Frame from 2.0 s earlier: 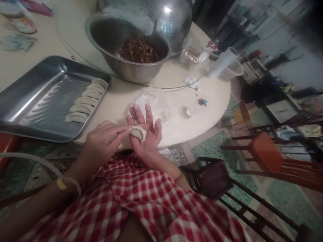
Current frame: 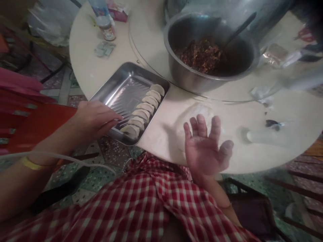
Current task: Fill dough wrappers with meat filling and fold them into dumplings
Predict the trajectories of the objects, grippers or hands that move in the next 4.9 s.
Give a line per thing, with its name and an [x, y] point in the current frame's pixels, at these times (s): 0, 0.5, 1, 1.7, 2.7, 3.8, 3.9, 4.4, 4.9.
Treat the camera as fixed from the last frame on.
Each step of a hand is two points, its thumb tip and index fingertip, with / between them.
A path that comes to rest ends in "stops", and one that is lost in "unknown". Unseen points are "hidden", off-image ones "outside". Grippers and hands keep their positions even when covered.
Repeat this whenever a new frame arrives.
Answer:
right hand: [232, 137]/[215, 119] [241, 148]/[227, 129] [247, 152]/[233, 134] [250, 153]/[238, 134] [213, 150]/[210, 142] [196, 134]/[192, 135] stops

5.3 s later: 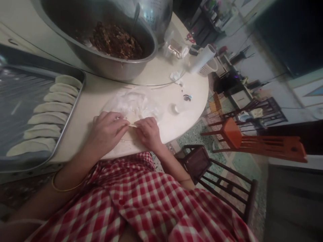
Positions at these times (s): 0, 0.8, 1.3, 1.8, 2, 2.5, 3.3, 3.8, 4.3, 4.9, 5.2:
round dough wrapper: [130, 132] [131, 131] [131, 130] [132, 130] [131, 130] [131, 130] [131, 129] [130, 134] [131, 130] [134, 101] [132, 93]
left hand: [126, 125]/[127, 126] [129, 127]/[130, 125] [129, 127]/[132, 124] [132, 123]/[129, 124] [132, 122]/[129, 123] [130, 125]/[127, 128] [129, 127]/[127, 130] [127, 125]/[127, 127] [123, 126]/[126, 126] [108, 82]/[136, 82] [106, 73]/[137, 79]
right hand: [133, 127]/[132, 126] [135, 124]/[133, 126] [134, 123]/[133, 125] [132, 123]/[132, 124] [133, 123]/[132, 123] [135, 127]/[132, 121] [138, 119]/[129, 123] [129, 128]/[129, 124] [134, 121]/[133, 125] [135, 86]/[138, 92] [157, 65]/[154, 70]

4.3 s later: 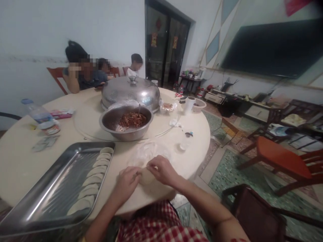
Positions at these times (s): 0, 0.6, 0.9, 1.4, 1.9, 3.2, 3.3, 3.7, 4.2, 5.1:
round dough wrapper: [146, 175] [144, 150] [143, 145] [134, 149] [140, 150] [138, 156] stops
left hand: [140, 173]/[143, 172] [128, 144]/[144, 138] [127, 139]/[145, 135] [116, 142]/[131, 138] [125, 143]/[137, 139] [127, 144]/[139, 140] [128, 145]/[139, 141] [127, 147]/[138, 144] stops
right hand: [147, 166]/[147, 170] [142, 142]/[144, 144] [154, 125]/[154, 127] [142, 123]/[141, 124] [142, 142]/[144, 141] [153, 128]/[150, 128] [150, 124]/[148, 124] [140, 116]/[140, 116] [135, 106]/[138, 110] [134, 113]/[135, 115]

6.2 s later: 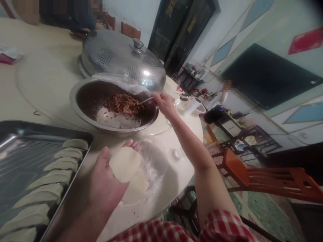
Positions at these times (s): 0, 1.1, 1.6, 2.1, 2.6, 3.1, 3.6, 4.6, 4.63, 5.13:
long metal spoon: [148, 99] [151, 168] [161, 168] [154, 180] [153, 170] [162, 185] [162, 174] [159, 182] [159, 184] [154, 183]
left hand: [110, 151]/[128, 144] [105, 147]/[130, 138] [108, 145]/[130, 136] [112, 145]/[135, 139] [111, 146]/[136, 139] [111, 145]/[135, 139] [114, 146]/[136, 140] [108, 146]/[129, 137] [108, 146]/[129, 137] [105, 147]/[123, 140]
right hand: [151, 91]/[149, 97] [184, 171]/[172, 171] [193, 168]/[185, 168] [177, 181]/[165, 183] [173, 178]/[162, 176] [190, 190]/[180, 188] [185, 180]/[174, 177] [186, 177]/[177, 181] [184, 179]/[175, 184] [176, 185]/[167, 189]

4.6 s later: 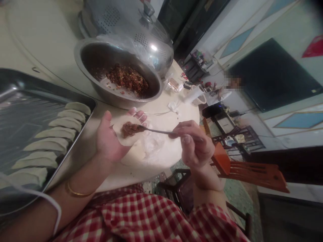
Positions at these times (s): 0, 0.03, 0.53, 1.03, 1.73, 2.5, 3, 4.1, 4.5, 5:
round dough wrapper: [128, 130] [128, 130] [125, 129] [126, 130] [125, 131] [125, 134] [138, 145] [144, 156] [138, 152] [135, 149]
long metal spoon: [161, 132] [161, 134] [158, 131] [151, 129] [162, 78] [154, 73] [150, 70] stops
left hand: [111, 111]/[131, 108] [110, 111]/[131, 108] [108, 112]/[126, 108] [109, 112]/[128, 107] [109, 113]/[128, 109] [111, 114]/[128, 112] [135, 123]/[147, 122] [135, 132]/[152, 132] [127, 128]/[146, 127] [122, 124]/[146, 124]
right hand: [184, 137]/[177, 134] [181, 138]/[175, 135] [174, 141]/[168, 138] [167, 140]/[160, 137] [175, 73]/[167, 76] unknown

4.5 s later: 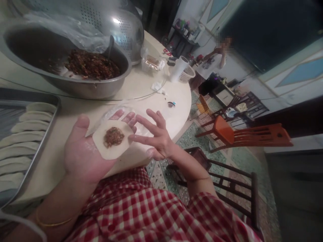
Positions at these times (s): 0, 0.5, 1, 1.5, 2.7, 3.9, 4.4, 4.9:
round dough wrapper: [113, 138] [107, 136] [112, 135] [120, 134] [114, 136] [107, 135] [104, 134] [103, 133]
left hand: [88, 115]/[118, 112] [78, 112]/[114, 108] [82, 115]/[116, 109] [95, 113]/[121, 109] [94, 119]/[127, 113] [72, 115]/[113, 109] [65, 112]/[106, 107] [58, 112]/[102, 104]
right hand: [133, 158]/[125, 139] [127, 163]/[121, 139] [125, 178]/[114, 153] [170, 109]/[166, 112] [106, 166]/[104, 140] [104, 192]/[99, 154] [117, 172]/[113, 147] [109, 178]/[103, 152]

